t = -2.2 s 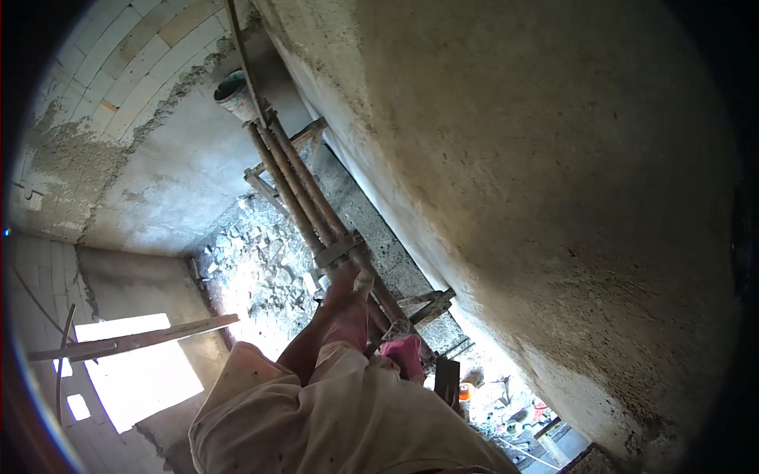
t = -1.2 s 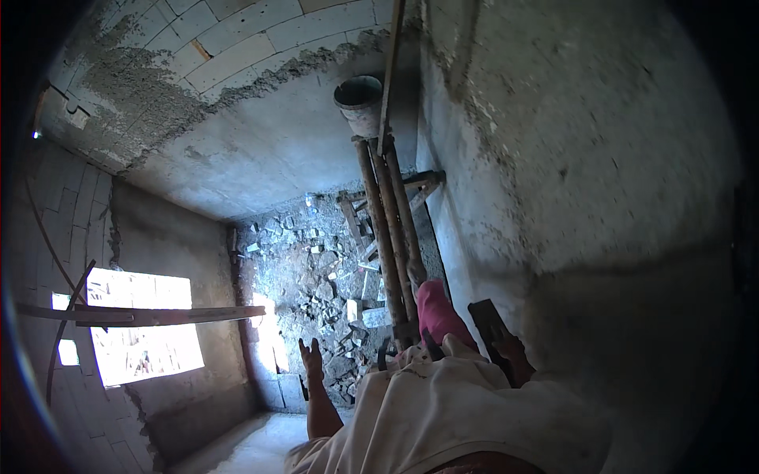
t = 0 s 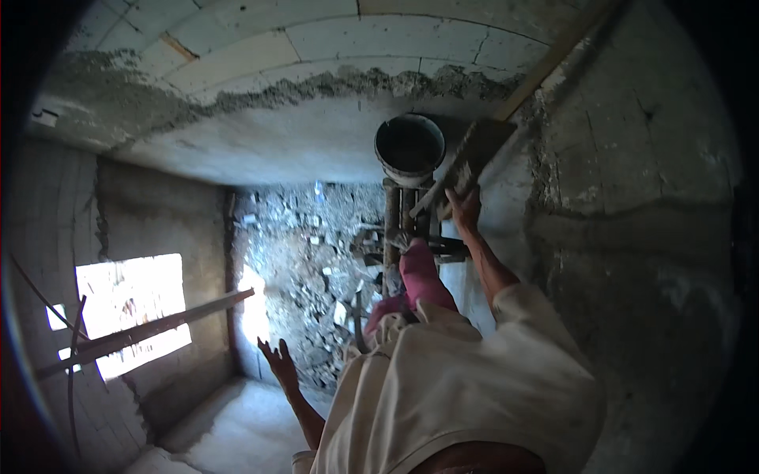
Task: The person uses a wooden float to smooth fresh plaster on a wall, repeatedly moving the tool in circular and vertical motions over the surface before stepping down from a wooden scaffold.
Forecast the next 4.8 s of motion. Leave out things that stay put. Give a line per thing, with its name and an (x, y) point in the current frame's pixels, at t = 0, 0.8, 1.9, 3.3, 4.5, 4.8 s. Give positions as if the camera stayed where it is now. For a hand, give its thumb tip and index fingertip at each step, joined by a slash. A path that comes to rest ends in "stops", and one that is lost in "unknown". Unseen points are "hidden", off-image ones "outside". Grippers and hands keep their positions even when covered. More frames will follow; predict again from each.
left hand: (284, 345)/(261, 340) (352, 368)/(337, 374) (445, 384)/(448, 392) (457, 434)/(462, 430) (430, 462)/(429, 471) outside/(429, 472)
right hand: (451, 190)/(471, 182) (437, 205)/(442, 192) (364, 250)/(351, 245) (351, 430)/(344, 426) (354, 469)/(347, 464) outside/(345, 472)

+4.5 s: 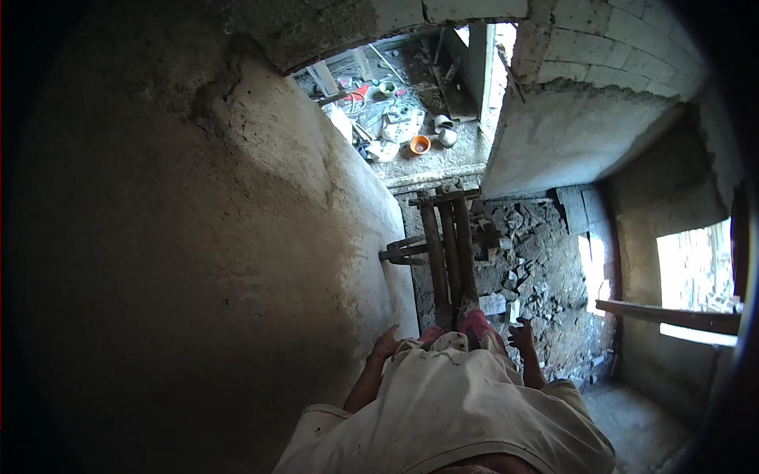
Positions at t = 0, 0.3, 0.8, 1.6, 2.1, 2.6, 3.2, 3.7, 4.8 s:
left hand: (402, 339)/(395, 318) (391, 339)/(398, 329) (422, 349)/(422, 340) (401, 248)/(397, 245) (423, 229)/(413, 228) (434, 228)/(427, 227) (433, 231)/(422, 233) (429, 233)/(419, 231) (450, 276)/(442, 282)
right hand: (508, 327)/(515, 319) (511, 307)/(517, 299) (522, 329)/(529, 322) (485, 254)/(489, 245) (482, 248)/(490, 238) (502, 226)/(510, 218) (493, 218)/(498, 208) (485, 232)/(485, 224) (482, 236)/(480, 232)

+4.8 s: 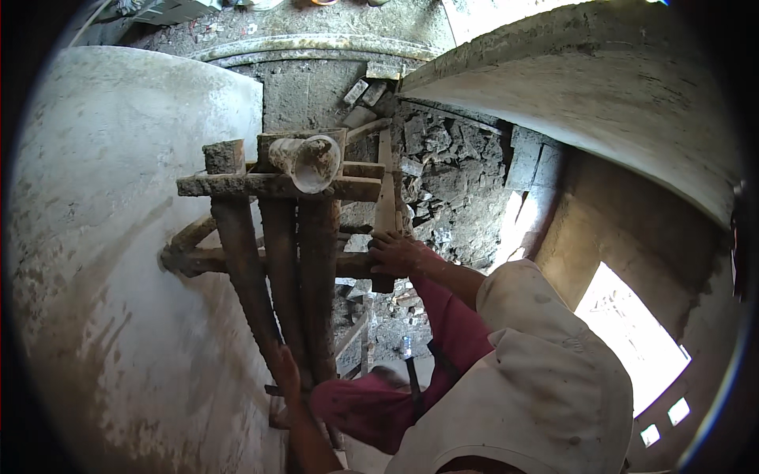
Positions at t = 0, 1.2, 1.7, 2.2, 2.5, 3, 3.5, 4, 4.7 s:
left hand: (287, 348)/(275, 342) (308, 340)/(304, 341) (306, 340)/(291, 346) unknown
right hand: (374, 270)/(374, 252) (375, 259)/(376, 251) (376, 262)/(374, 252) (375, 263)/(362, 260) (461, 173)/(454, 157) (521, 184)/(525, 176) (418, 110)/(413, 98) (353, 81)/(351, 71) (411, 44)/(414, 40)

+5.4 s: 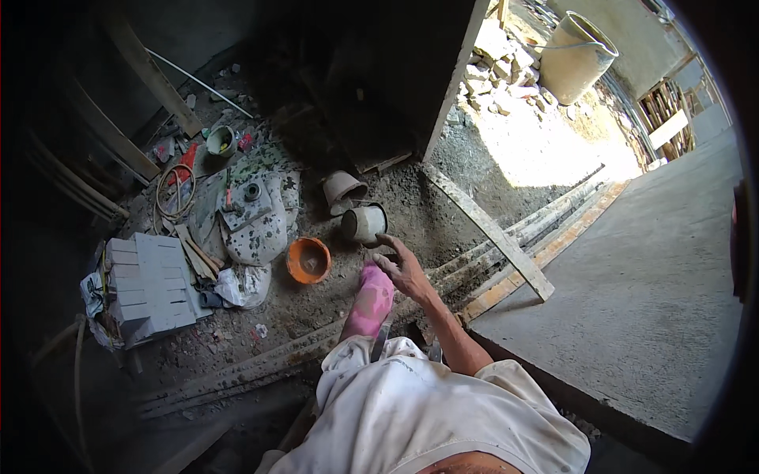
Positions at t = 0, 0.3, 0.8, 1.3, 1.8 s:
left hand: (333, 357)/(328, 349) (324, 229)/(325, 230) (454, 150)/(451, 139) (498, 93)/(487, 91) (492, 100)/(478, 98)
right hand: (378, 257)/(382, 236) (488, 225)/(499, 223) (533, 278)/(537, 281) (557, 192)/(559, 194) (589, 158)/(588, 165)

